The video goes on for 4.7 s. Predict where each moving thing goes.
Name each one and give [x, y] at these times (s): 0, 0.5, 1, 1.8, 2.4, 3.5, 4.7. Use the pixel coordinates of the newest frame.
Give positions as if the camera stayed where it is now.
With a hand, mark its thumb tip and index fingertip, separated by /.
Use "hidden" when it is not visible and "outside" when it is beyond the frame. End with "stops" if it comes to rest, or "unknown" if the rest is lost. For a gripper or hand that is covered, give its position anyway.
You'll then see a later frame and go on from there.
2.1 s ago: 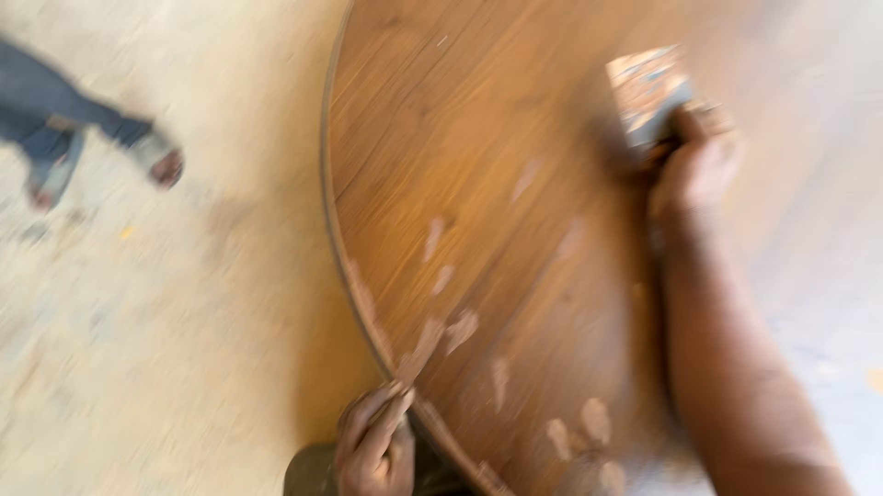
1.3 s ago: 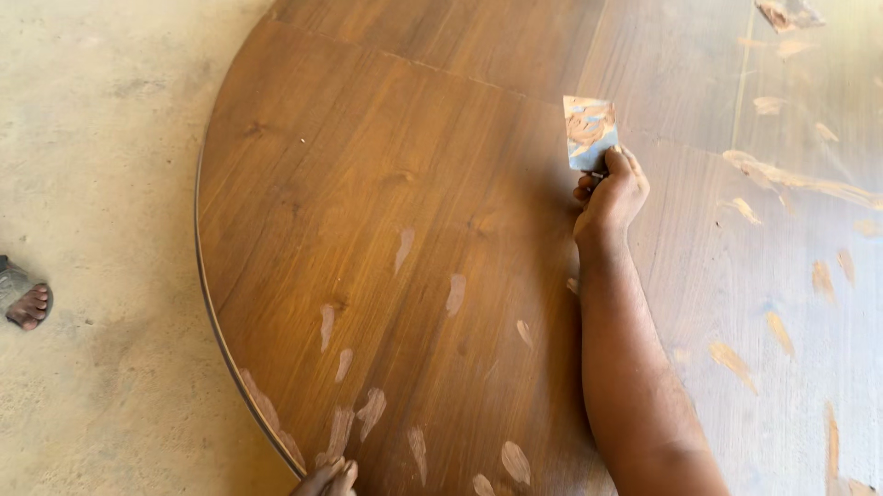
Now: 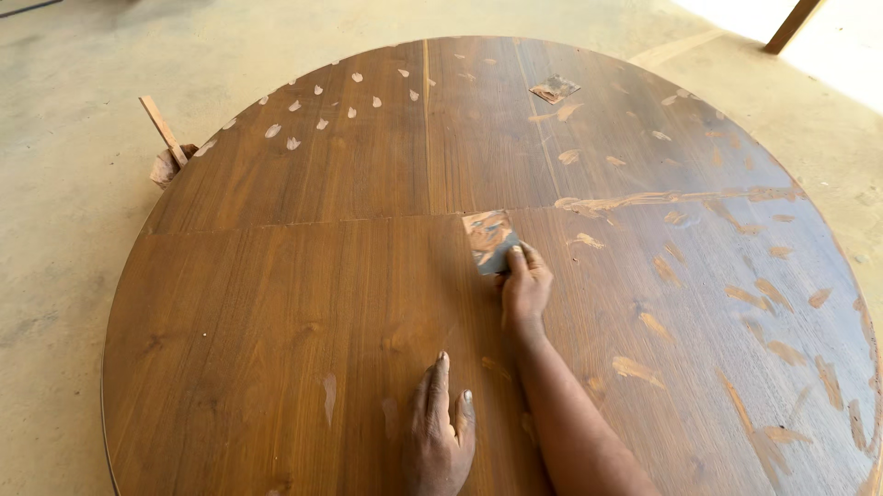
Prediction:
metal scraper blade smeared with brown putty: [491, 241] [563, 244] [546, 242] [540, 246] [540, 247] [546, 248] [554, 247]
left hand: [468, 392]/[440, 353] [524, 374]/[512, 315] [427, 273]/[442, 256] [428, 296]/[450, 289] [432, 311]/[446, 309] [491, 335]/[503, 336] [512, 327]/[525, 315]
right hand: [515, 246]/[509, 239] [584, 258]/[576, 246] [570, 251]/[564, 243] [564, 253]/[558, 246] [564, 256]/[557, 249] [570, 259]/[563, 250] [579, 262]/[570, 252]

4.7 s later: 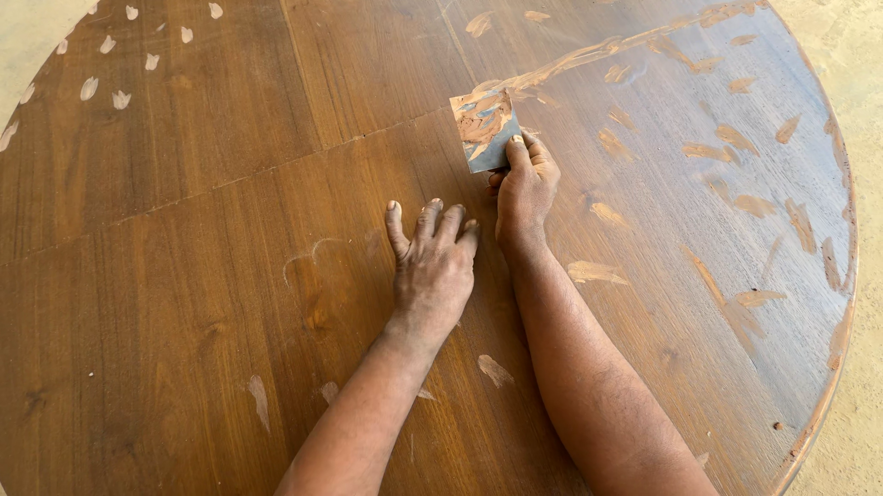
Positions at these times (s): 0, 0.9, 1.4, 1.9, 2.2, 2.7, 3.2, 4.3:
metal scraper blade smeared with brown putty: [486, 130] [482, 134] [481, 135] [479, 137] [479, 138] [438, 172] [440, 176] [488, 141]
left hand: [457, 242]/[469, 223] [417, 165]/[435, 143] [418, 158]/[430, 151] [407, 169]/[421, 173] [417, 162]/[431, 161] [392, 201]/[414, 155] [412, 221]/[436, 193] [419, 165]/[435, 152]
right hand: [518, 139]/[507, 130] [514, 143]/[503, 133] [512, 145]/[503, 135] [511, 145]/[498, 137] [510, 146]/[501, 137] [468, 164]/[456, 158] [472, 166]/[460, 161] [520, 149]/[512, 135]

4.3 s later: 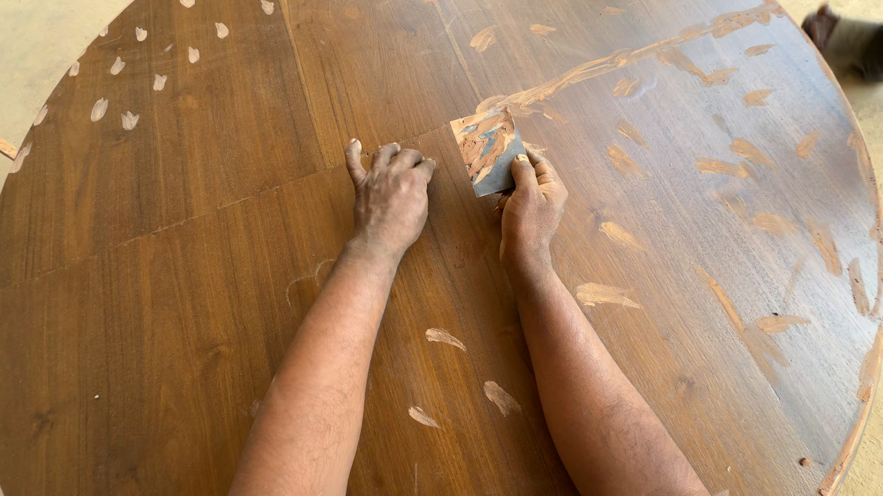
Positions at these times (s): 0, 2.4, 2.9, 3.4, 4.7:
metal scraper blade smeared with brown putty: [490, 150] hidden hidden hidden [409, 162]
left hand: [419, 175]/[436, 162] [81, 458]/[7, 476] outside outside outside

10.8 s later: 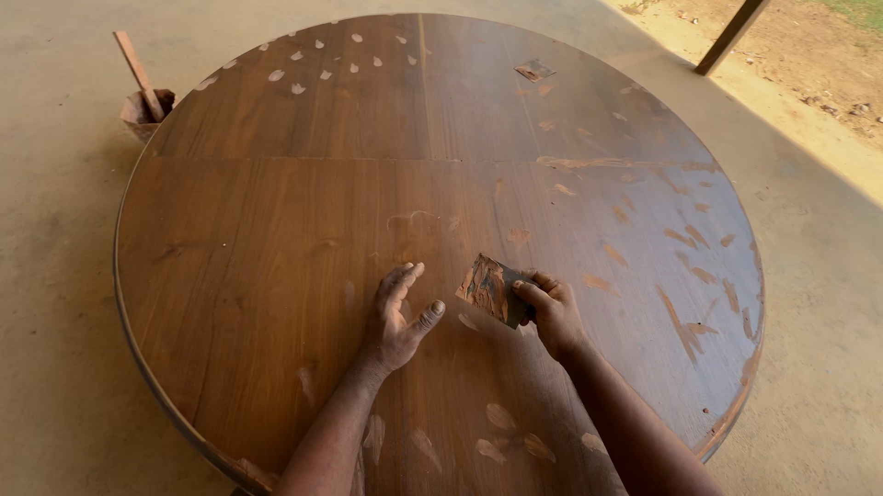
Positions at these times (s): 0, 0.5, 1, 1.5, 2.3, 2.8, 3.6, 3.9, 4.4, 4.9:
metal scraper blade smeared with brown putty: [495, 291] [455, 287] [470, 275] [459, 267] [830, 94] [582, 167] [512, 213] stops
left hand: [441, 302]/[416, 261] [458, 328]/[434, 277] [464, 318]/[449, 282] [445, 314]/[425, 290] [422, 326]/[403, 309] [430, 308]/[413, 292] [249, 335]/[259, 317] [257, 341]/[261, 324] [248, 337]/[261, 329] [250, 335]/[268, 333]
right hand: [519, 282]/[508, 283] [473, 275]/[461, 272] [488, 262]/[477, 255] [484, 262]/[476, 256] [852, 131]/[852, 95] [599, 188]/[595, 181] [524, 221]/[523, 219] stops

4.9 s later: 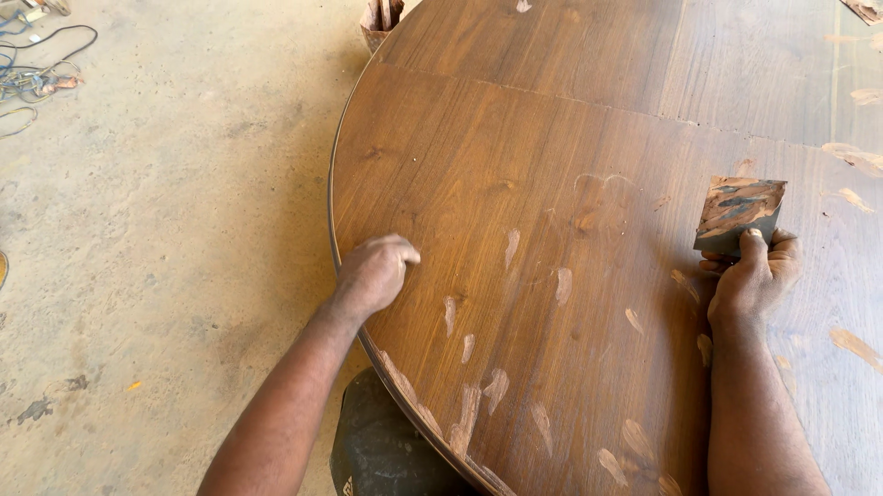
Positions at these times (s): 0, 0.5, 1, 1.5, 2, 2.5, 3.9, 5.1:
left hand: [403, 257]/[417, 260] [403, 254]/[418, 251] [342, 265]/[360, 252] [339, 285]/[352, 276] [351, 290]/[358, 277] [350, 292]/[361, 285] [370, 333]/[375, 318] [555, 266]/[575, 245]
right hand: [753, 233]/[754, 229] [755, 234]/[757, 231] [758, 228]/[765, 220] [768, 222]/[737, 212] [769, 219]/[738, 207] [770, 221]/[741, 208] [774, 212]/[739, 208] [741, 232]/[735, 230]

